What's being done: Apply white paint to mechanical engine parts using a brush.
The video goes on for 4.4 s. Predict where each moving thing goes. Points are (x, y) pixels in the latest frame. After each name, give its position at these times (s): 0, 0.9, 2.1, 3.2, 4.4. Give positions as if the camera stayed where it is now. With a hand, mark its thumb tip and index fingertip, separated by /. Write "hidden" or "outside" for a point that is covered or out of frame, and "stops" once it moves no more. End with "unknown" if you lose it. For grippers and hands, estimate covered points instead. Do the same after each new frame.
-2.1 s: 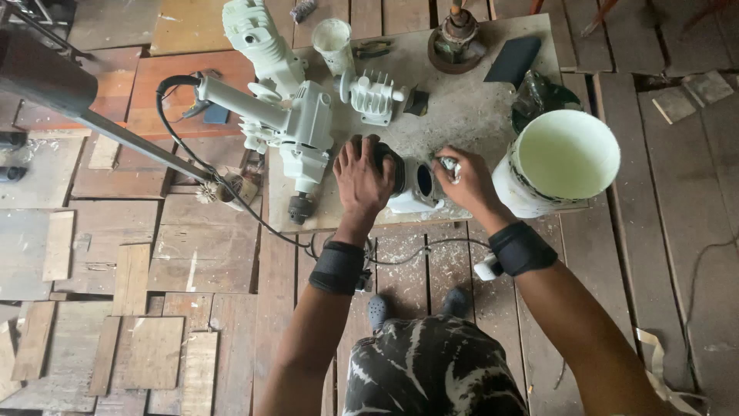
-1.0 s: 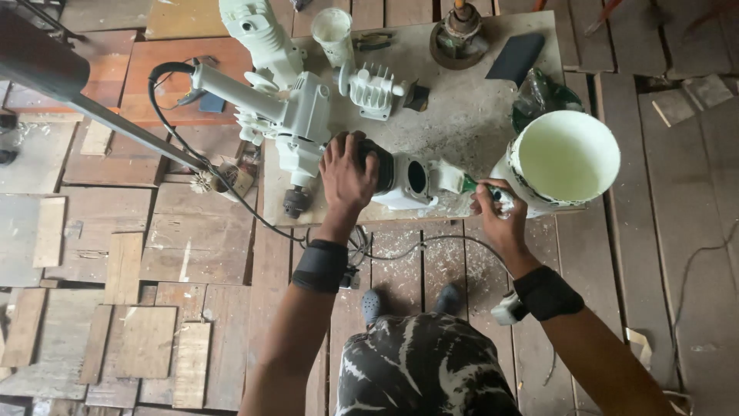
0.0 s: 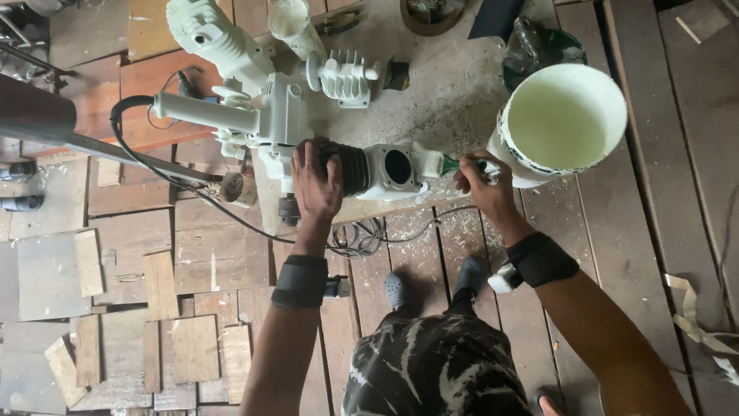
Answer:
green-handled paintbrush: (451, 165) (443, 183) (440, 176) (430, 160) (430, 221)
right hand: (463, 161)/(458, 165) (449, 171)/(449, 177) (442, 164)/(450, 170) (430, 169)/(429, 155) (434, 234)/(426, 222)

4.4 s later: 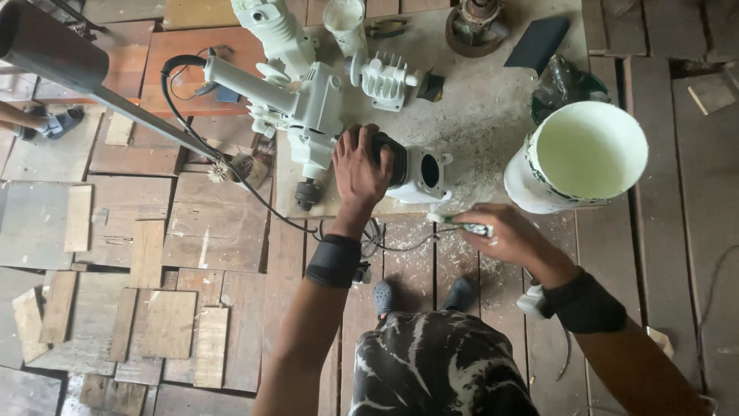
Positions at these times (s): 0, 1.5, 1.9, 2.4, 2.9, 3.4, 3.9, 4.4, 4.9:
green-handled paintbrush: (458, 223) (457, 233) (529, 201) (634, 206) (648, 172) (627, 163) (624, 155) (616, 137) (610, 127)
white engine part with black finned cylinder: (411, 170) (413, 170) (428, 174) (455, 177) (454, 167) (452, 163) (432, 178) (426, 172) (420, 154)
left hand: (387, 149)/(374, 127) (393, 149)/(381, 125) (418, 151)/(404, 124) (453, 155)/(439, 129) (476, 147)/(421, 114) (464, 134)/(424, 122) (440, 166)/(440, 135) (448, 148)/(434, 110) (436, 138)/(401, 106)
right hand: (460, 236)/(454, 223) (461, 249)/(456, 236) (536, 213)/(540, 201) (647, 227)/(653, 214) (654, 183)/(662, 177) (632, 172)/(638, 164) (638, 169)/(638, 160) (633, 155)/(630, 148) (627, 137)/(629, 132)

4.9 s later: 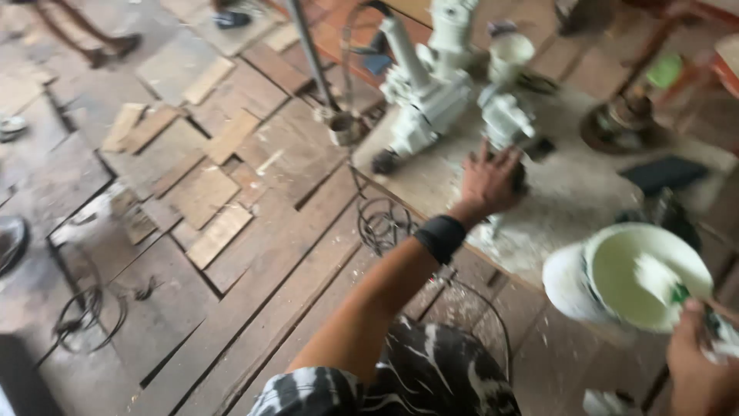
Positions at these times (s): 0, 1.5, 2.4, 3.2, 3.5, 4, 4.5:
green-handled paintbrush: (681, 296) outside outside outside outside outside outside
white engine part with black finned cylinder: (503, 196) (522, 206) (514, 206) (516, 203) stops
left hand: (527, 194)/(519, 148) (549, 209)/(552, 173) (543, 209)/(547, 174) (541, 206)/(546, 170) (543, 207)/(547, 168) stops
right hand: (692, 314)/(696, 312) outside outside outside outside outside outside

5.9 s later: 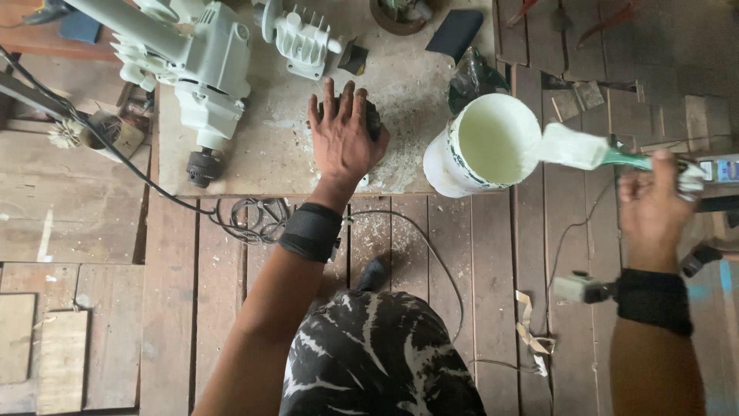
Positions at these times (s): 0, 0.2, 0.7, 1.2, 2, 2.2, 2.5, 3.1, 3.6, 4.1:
green-handled paintbrush: (612, 156) (576, 158) (604, 157) (612, 170) (576, 163) (596, 172) (582, 162) (589, 177) (569, 172) (536, 178)
left hand: (378, 128)/(358, 90) (378, 129)/(359, 89) (379, 125)/(359, 86) (379, 127)/(358, 85) (375, 125)/(353, 84) (376, 125)/(354, 85) (375, 125)/(353, 87) (367, 122)/(345, 79) (372, 119)/(332, 78) (343, 107)/(320, 78)
right hand: (658, 153)/(661, 160) (614, 148)/(610, 152) (647, 165)/(639, 168) (650, 179)/(645, 179) (613, 155)/(594, 164) (643, 168)/(619, 177) (624, 164)/(615, 168) (612, 205)/(603, 199) (593, 189)/(576, 190) (572, 182)/(562, 184)

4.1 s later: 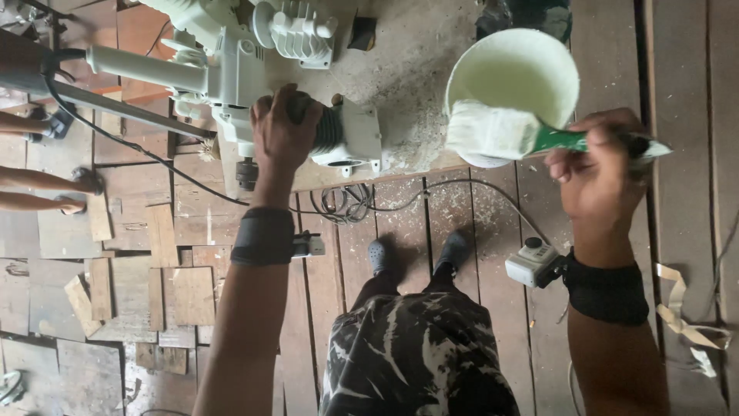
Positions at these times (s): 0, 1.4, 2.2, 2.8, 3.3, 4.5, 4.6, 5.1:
green-handled paintbrush: (548, 139) (350, 140) (340, 125) (340, 144) (345, 159) (389, 162) (383, 149) (371, 138)
white engine part with black finned cylinder: (338, 131) (305, 150) (303, 149) (303, 154) (303, 153) (313, 154) stops
left hand: (319, 107)/(296, 86) (286, 127)/(267, 104) (293, 131)/(272, 109) stops
right hand: (609, 134)/(594, 139) (357, 133)/(358, 137) (346, 117)/(351, 122) (349, 135)/(352, 143) (351, 151)/(357, 152) (387, 166)/(389, 168) (388, 153)/(386, 153) (380, 144)/(380, 141)

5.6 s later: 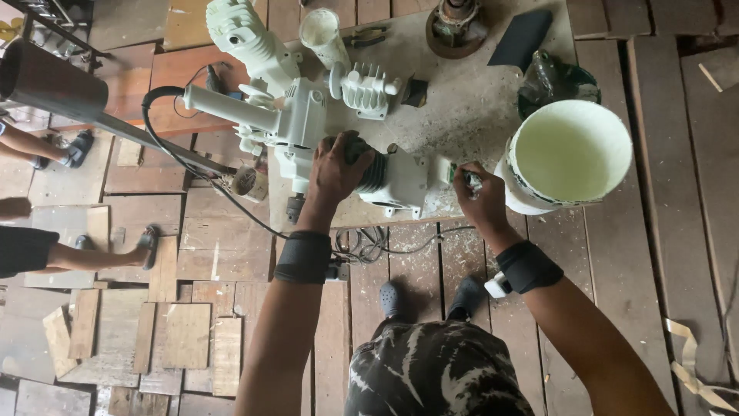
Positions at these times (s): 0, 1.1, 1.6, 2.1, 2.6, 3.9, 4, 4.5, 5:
green-handled paintbrush: (454, 172) (720, 122) outside outside (641, 169) (454, 146) (445, 142) (426, 146) (422, 164)
white engine part with black finned cylinder: (386, 174) (379, 175) (383, 179) (394, 176) (403, 173) (406, 163) (403, 164) (399, 168) (398, 173)
left hand: (371, 155)/(354, 132) (367, 156)/(350, 130) (386, 159)/(370, 138) (405, 167)/(394, 143) (402, 194)/(429, 150) (392, 151)/(377, 123) (390, 152)/(374, 126) stops
right hand: (455, 172)/(457, 173) outside/(706, 157) outside outside (679, 180)/(656, 181) (460, 150)/(458, 144) (455, 144)/(451, 139) (434, 141)/(432, 143) (430, 165)/(428, 163)

